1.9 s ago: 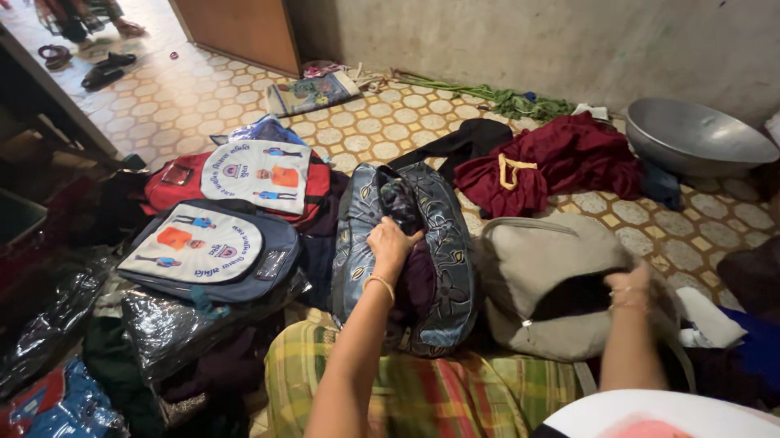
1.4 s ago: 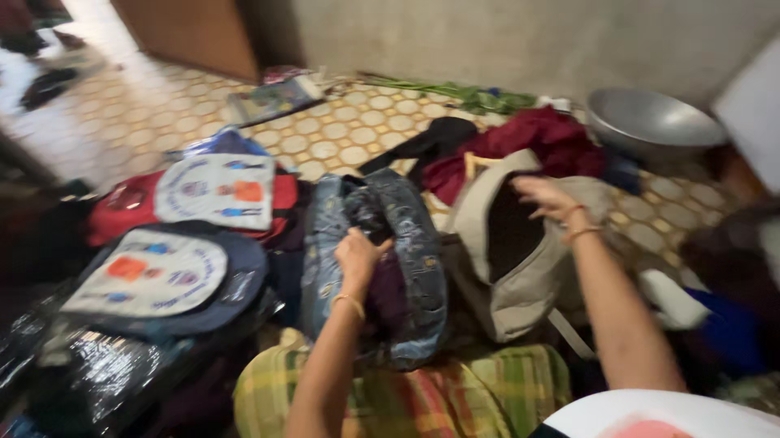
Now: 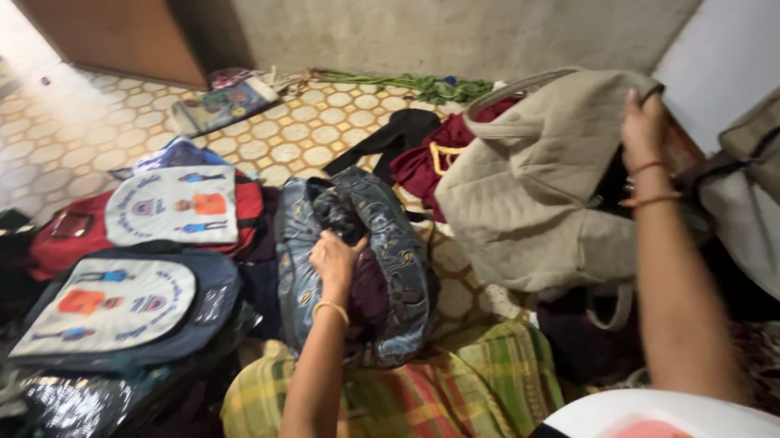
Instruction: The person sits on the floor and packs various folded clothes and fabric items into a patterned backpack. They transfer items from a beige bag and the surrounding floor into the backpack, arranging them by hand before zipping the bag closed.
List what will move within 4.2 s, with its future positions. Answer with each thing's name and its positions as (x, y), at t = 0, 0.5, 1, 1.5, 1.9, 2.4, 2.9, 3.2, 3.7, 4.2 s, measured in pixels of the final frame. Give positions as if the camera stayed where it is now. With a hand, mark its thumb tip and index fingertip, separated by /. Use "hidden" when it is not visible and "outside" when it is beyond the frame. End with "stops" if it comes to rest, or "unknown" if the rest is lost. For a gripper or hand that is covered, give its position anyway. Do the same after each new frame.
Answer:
blue-grey patterned bag: (353, 265) (352, 271) (345, 274) (340, 270) (338, 271) (333, 270) (336, 272) (335, 273) (339, 276) (342, 281)
beige bag: (555, 185) (512, 225) stops
left hand: (366, 240)/(329, 241) (354, 240)/(329, 243) (331, 324)/(337, 317) (338, 325)/(343, 321) (316, 324)/(326, 310) (321, 316)/(332, 311) (341, 310)/(354, 301) (352, 308)/(360, 302) (360, 306)/(364, 300) (363, 366)/(345, 365)
right hand: (617, 95)/(625, 93) (385, 331)/(385, 315) (367, 293)/(387, 293) (336, 301)/(350, 300) (339, 302)/(345, 295) (337, 269)/(340, 267) (357, 237)/(350, 248) (353, 368)/(345, 348) (371, 355)/(365, 345) (366, 359)/(368, 354)

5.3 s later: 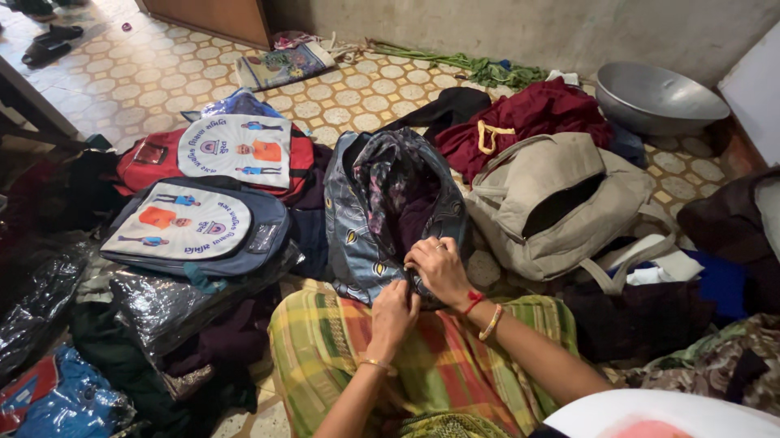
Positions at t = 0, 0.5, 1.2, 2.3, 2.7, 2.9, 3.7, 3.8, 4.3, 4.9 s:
left hand: (416, 295)/(408, 293) (390, 231)/(373, 226) (388, 219)/(392, 212) (372, 157)/(373, 149) (364, 144)/(368, 136) (378, 159)/(393, 133) (386, 166)/(389, 159) (384, 164)/(388, 156) (390, 143)/(392, 157) (374, 140)/(381, 137)
right hand: (409, 265)/(410, 262) (422, 196)/(444, 184) (391, 189)/(399, 201) (390, 192)/(396, 200) (385, 204)/(389, 207) (387, 204)/(390, 207) (375, 135)/(379, 137) (377, 139)/(379, 139) (385, 129)/(387, 125) (389, 126)/(387, 123)

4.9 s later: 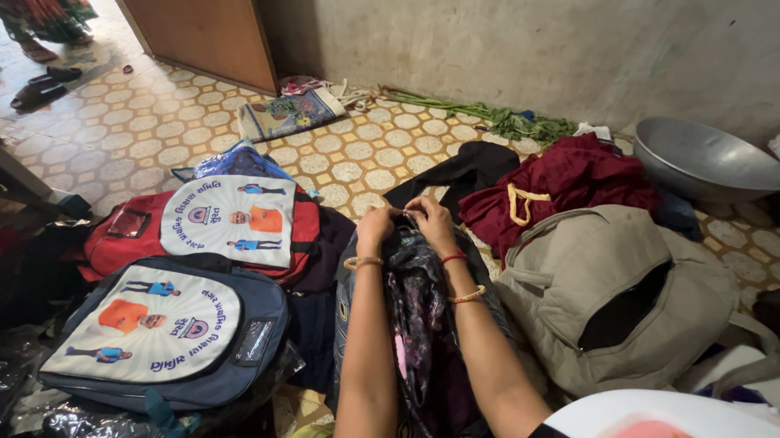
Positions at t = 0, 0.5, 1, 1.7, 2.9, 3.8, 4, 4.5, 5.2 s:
left hand: (390, 218)/(399, 213) (407, 208)/(393, 217) (402, 210)/(387, 213) (389, 247)/(384, 252) (412, 265)/(406, 270) (426, 264)/(416, 269) (423, 263)/(416, 270) (425, 267)/(418, 271) (428, 268)/(420, 274)
right hand: (413, 209)/(411, 205) (411, 210)/(410, 205) (411, 243)/(407, 237) (383, 286)/(376, 259) (426, 268)/(436, 267) (435, 281)/(437, 282) (419, 238)/(420, 230) (415, 238)/(418, 235) (412, 244)/(413, 240)

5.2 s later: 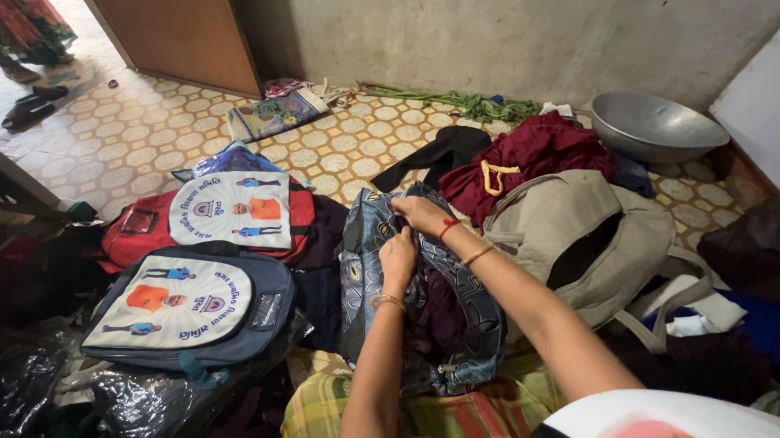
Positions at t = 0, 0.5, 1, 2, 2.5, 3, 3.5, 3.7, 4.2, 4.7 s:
left hand: (414, 232)/(408, 239) (427, 254)/(410, 237) (430, 269)/(418, 246) (395, 206)/(385, 209) (386, 205)/(383, 208) (392, 261)/(370, 257) (405, 265)/(398, 269) (417, 274)/(408, 277) (415, 272)/(407, 280) (413, 276)/(406, 284)
right hand: (399, 213)/(400, 210) (404, 226)/(404, 220) (406, 230)/(405, 226) (412, 232)/(406, 226) (413, 248)/(411, 247) (415, 287)/(407, 267) (409, 295)/(403, 275) (399, 295)/(397, 278) (429, 326)/(427, 314) (432, 283)/(444, 280)

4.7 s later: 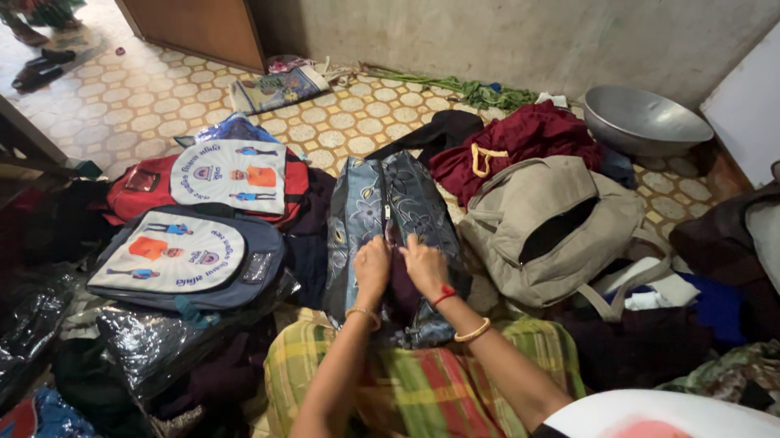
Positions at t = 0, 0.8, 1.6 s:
left hand: (387, 242)/(380, 249) (384, 236)/(380, 241) (406, 245)/(394, 255)
right hand: (403, 247)/(414, 245) (397, 236)/(400, 235) (405, 271)/(405, 269)

